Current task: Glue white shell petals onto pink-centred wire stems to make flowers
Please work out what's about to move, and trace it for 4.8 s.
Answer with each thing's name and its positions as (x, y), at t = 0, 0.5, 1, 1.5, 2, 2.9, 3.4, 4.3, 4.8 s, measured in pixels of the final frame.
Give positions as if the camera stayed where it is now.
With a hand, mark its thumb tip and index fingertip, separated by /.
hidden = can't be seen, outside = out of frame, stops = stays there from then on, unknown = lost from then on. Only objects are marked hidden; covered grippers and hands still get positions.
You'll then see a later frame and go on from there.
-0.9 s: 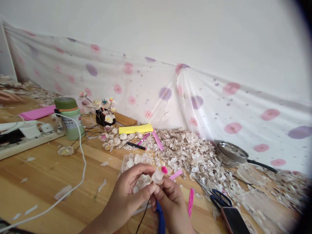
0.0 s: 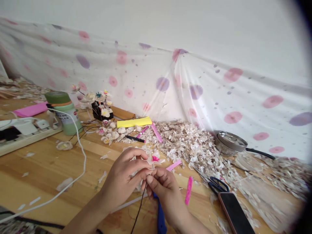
wire flower stem with pink centre: (154, 164) (153, 165) (152, 165) (154, 161) (157, 160) (156, 163) (151, 164) (146, 168) (148, 167)
white shell petal: (150, 164) (147, 158) (146, 156) (119, 147) (137, 164) (137, 162) (126, 163) (136, 165) (136, 163)
left hand: (147, 166)/(151, 169) (146, 158)/(144, 159) (149, 159)/(148, 157) (124, 151)/(121, 147) (136, 159)/(134, 161) (138, 162)/(136, 163) (127, 167)/(125, 166) (136, 167)/(136, 165) (139, 166)/(138, 166)
right hand: (145, 174)/(144, 185) (147, 175)/(145, 183) (147, 175)/(145, 183) (152, 166)/(151, 172) (155, 162)/(154, 171) (145, 168)/(147, 176) (140, 171)/(143, 181) (144, 169)/(143, 181) (145, 170)/(146, 179)

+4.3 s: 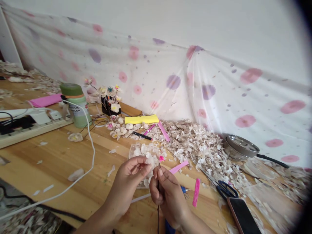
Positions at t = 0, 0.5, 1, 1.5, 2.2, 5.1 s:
wire flower stem with pink centre: (159, 166) (162, 165) (161, 166) (162, 167) (156, 169) outside
white shell petal: (149, 162) (150, 161) (156, 161) (156, 161) (155, 160) outside
left hand: (151, 164)/(149, 162) (154, 164)/(151, 163) (158, 162)/(156, 163) (160, 163)/(156, 161) (155, 171)/(155, 173) outside
right hand: (158, 167)/(157, 179) (160, 168)/(159, 177) (159, 171)/(158, 178) (159, 171)/(157, 180) (156, 175)/(153, 181) unknown

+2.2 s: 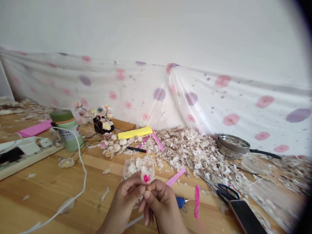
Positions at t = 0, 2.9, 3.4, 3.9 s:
wire flower stem with pink centre: (146, 183) outside outside outside
white shell petal: (145, 174) outside (166, 226) (150, 222)
left hand: (145, 185)/(147, 187) outside unknown

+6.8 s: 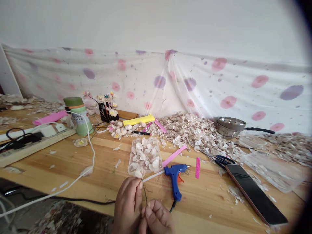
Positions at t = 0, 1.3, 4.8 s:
wire flower stem with pink centre: (144, 189) (161, 180) hidden
white shell petal: (138, 174) (157, 163) hidden
left hand: (138, 185)/(143, 184) (127, 198)/(131, 211) unknown
right hand: (148, 205)/(143, 215) (162, 196)/(155, 203) unknown

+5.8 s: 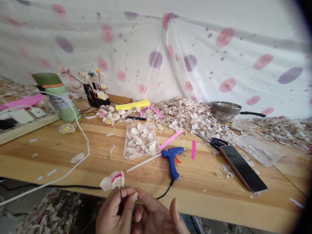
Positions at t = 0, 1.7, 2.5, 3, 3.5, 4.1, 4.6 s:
wire flower stem with pink centre: (120, 187) hidden (111, 147) (120, 137) (120, 140) (119, 137) (134, 134)
white shell petal: (107, 183) hidden (113, 140) (123, 130) (122, 133) (121, 130) (136, 127)
white shell petal: hidden hidden hidden hidden hidden (150, 133) (141, 140)
right hand: (176, 197)/(136, 193) (152, 153)/(152, 161) unknown

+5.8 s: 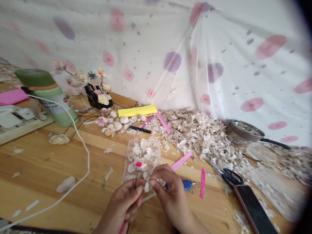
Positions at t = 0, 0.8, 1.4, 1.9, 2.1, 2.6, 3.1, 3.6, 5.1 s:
wire flower stem with pink centre: (137, 174) (135, 176) (120, 167) (110, 163) (111, 164) (109, 166) (107, 166) (103, 166) (100, 170)
white shell petal: (140, 162) (138, 163) (123, 154) (112, 152) (113, 153) (110, 154) (107, 154) (102, 155) (96, 159)
white shell petal: (148, 186) (143, 198) (146, 178) hidden hidden hidden hidden hidden hidden
left hand: (144, 185)/(143, 189) (142, 190)/(139, 196) (125, 176)/(129, 180) (116, 172)/(119, 175) (116, 173)/(119, 176) (118, 175)/(117, 180) (118, 175)/(115, 181) (112, 170)/(112, 183) (106, 175)/(114, 180)
right hand: (151, 179)/(150, 187) (147, 216)/(147, 196) (149, 179)/(149, 188) (156, 154)/(148, 150) (156, 162)/(151, 161) (152, 164)/(151, 166) (146, 157)/(147, 158) (149, 155)/(149, 160) (149, 153)/(147, 157)

